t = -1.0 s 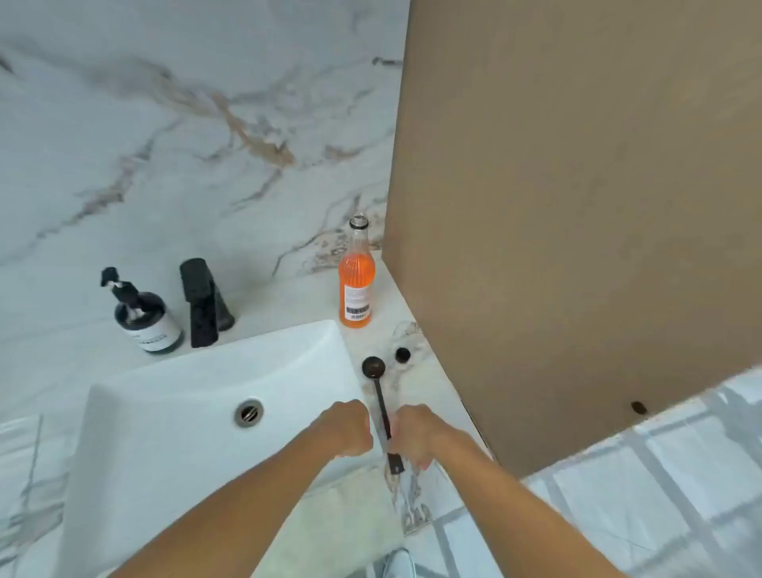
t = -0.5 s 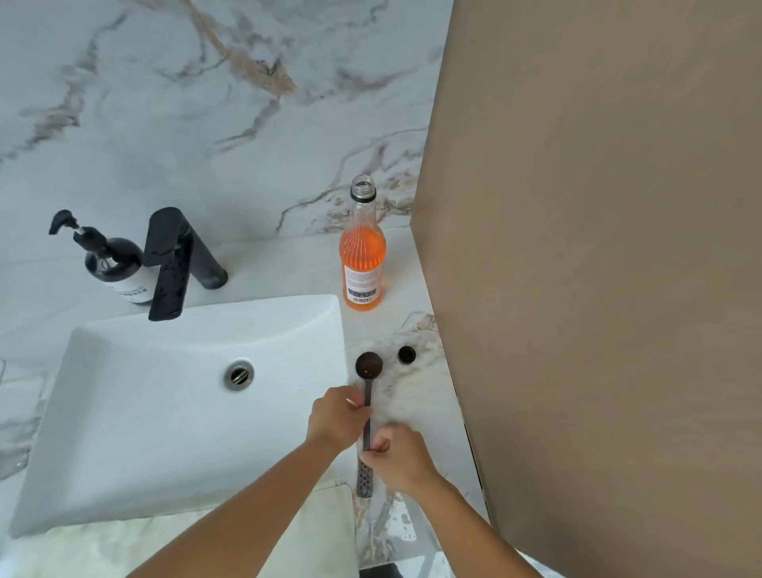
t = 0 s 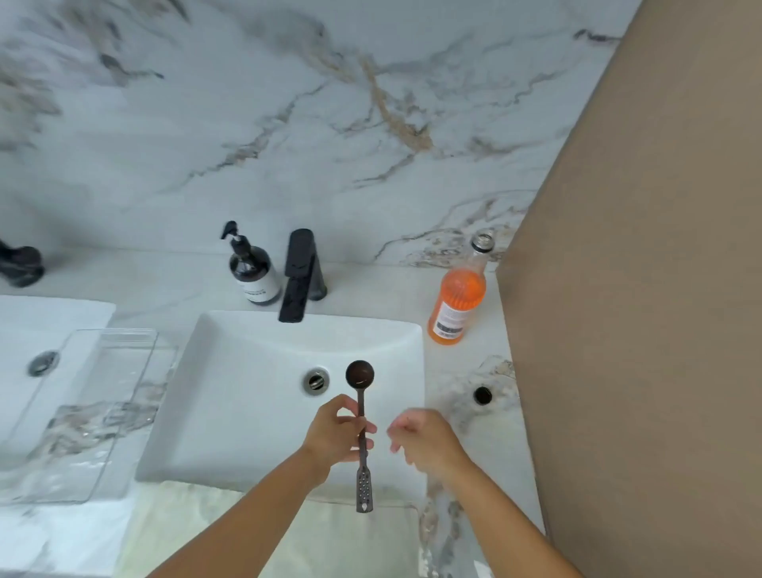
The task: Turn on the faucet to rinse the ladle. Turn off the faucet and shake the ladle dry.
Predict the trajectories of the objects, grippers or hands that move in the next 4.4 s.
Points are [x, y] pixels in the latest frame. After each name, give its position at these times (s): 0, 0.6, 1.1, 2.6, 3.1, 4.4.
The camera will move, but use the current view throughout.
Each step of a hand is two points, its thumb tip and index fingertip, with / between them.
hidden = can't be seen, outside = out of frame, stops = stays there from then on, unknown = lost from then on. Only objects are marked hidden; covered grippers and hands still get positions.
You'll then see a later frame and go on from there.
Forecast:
dark brown ladle: [362, 434] [261, 414] [272, 394] [274, 393] [281, 395] [249, 397]
left hand: [358, 423]/[358, 420] [269, 402]/[268, 398] [278, 383]/[280, 379] [300, 346]/[294, 365] [295, 356]/[299, 357] [270, 354]/[287, 361]
right hand: [392, 433]/[389, 440] [299, 269]/[289, 284] [324, 276]/[315, 282] [305, 339]/[304, 337] [310, 305]/[287, 298] [277, 350]/[261, 322]

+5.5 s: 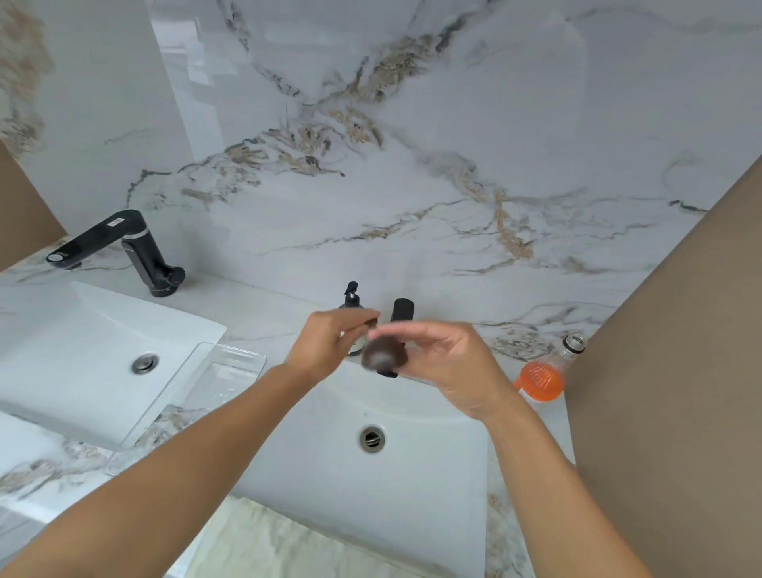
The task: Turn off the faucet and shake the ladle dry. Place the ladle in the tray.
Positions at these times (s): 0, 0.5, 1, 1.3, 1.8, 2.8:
dark brown ladle: [376, 340] [367, 389] [350, 390] [322, 340] [205, 383] [198, 424]
left hand: [366, 327]/[378, 323] [356, 333]/[373, 318] [345, 336]/[359, 322] [320, 371]/[322, 379] [191, 422]/[180, 422] [181, 449]/[184, 440]
right hand: [386, 362]/[377, 330] [396, 436]/[364, 426] [377, 436]/[349, 424] [323, 333]/[320, 309] [215, 364]/[219, 360] [221, 408]/[213, 405]

